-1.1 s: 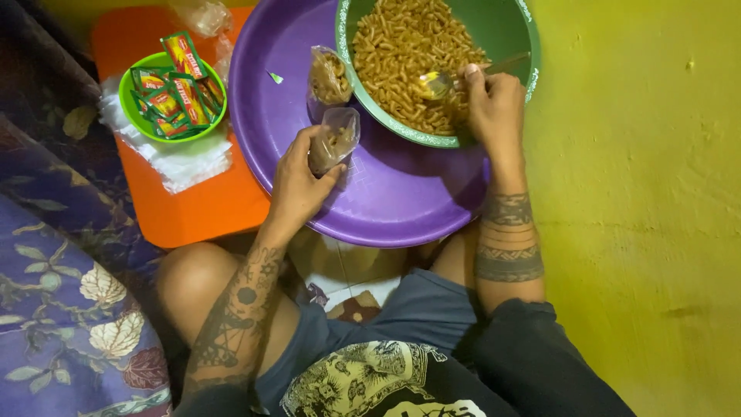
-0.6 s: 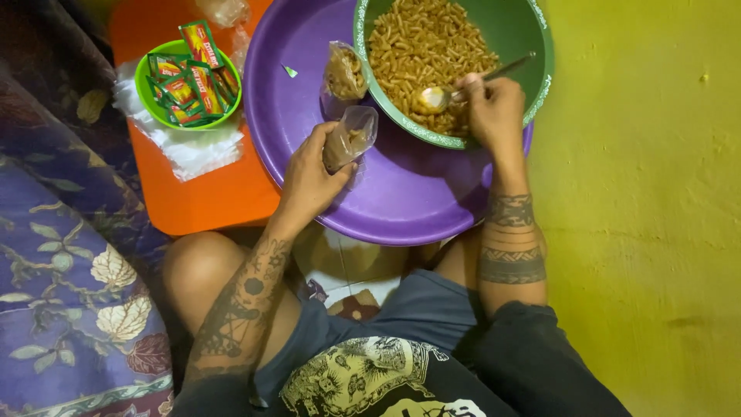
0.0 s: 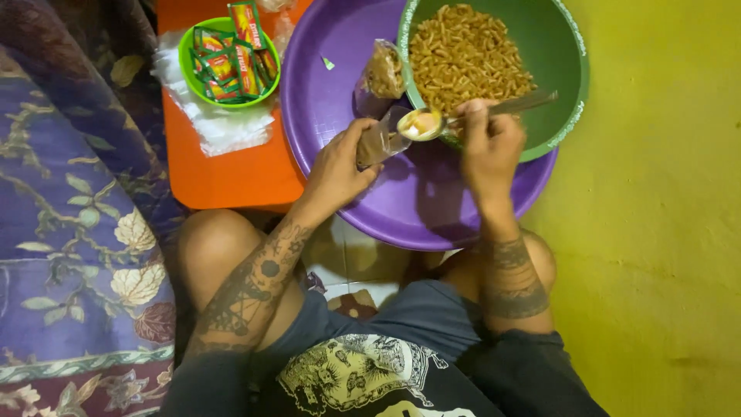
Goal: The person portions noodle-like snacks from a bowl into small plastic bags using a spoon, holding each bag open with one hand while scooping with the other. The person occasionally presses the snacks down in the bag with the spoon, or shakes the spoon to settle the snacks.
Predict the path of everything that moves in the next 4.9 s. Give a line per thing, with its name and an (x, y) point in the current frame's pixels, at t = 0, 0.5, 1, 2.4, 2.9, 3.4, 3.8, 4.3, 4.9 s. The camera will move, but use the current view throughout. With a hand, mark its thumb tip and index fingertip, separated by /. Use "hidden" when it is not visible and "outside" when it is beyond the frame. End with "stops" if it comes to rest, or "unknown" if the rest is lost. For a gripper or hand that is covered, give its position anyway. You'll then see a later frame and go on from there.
metal spoon: (477, 112) (410, 151) (401, 152) (402, 157) (404, 156) (420, 150) (430, 159) (425, 153) (417, 144)
small clear plastic snack bag: (383, 139) (381, 145) (379, 145) (382, 147) (380, 150) (384, 156) (388, 170) (387, 161) (383, 143)
left hand: (380, 172)/(375, 123) (371, 172)/(375, 128) (368, 172)/(375, 127) (371, 169)/(375, 129) (371, 170)/(376, 136) (376, 175)/(379, 129) (377, 191)/(389, 137) (374, 189)/(386, 152) (381, 178)/(380, 136)
right hand: (475, 102)/(454, 114) (399, 150)/(395, 145) (390, 155)/(384, 151) (391, 161)/(380, 156) (393, 158)/(388, 152) (403, 145)/(396, 141) (404, 156)/(399, 155) (405, 157)/(405, 147) (427, 148)/(419, 144)

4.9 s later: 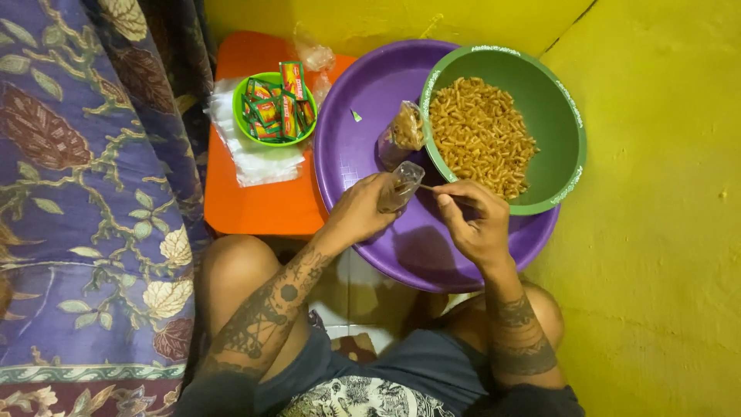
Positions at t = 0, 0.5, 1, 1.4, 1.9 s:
metal spoon: (433, 190) (427, 193) (425, 196) (424, 196) (420, 201)
right hand: (441, 194)/(434, 190) (438, 200)/(432, 197) (429, 203)/(423, 199) (429, 204)/(424, 200) (413, 206)/(411, 200)

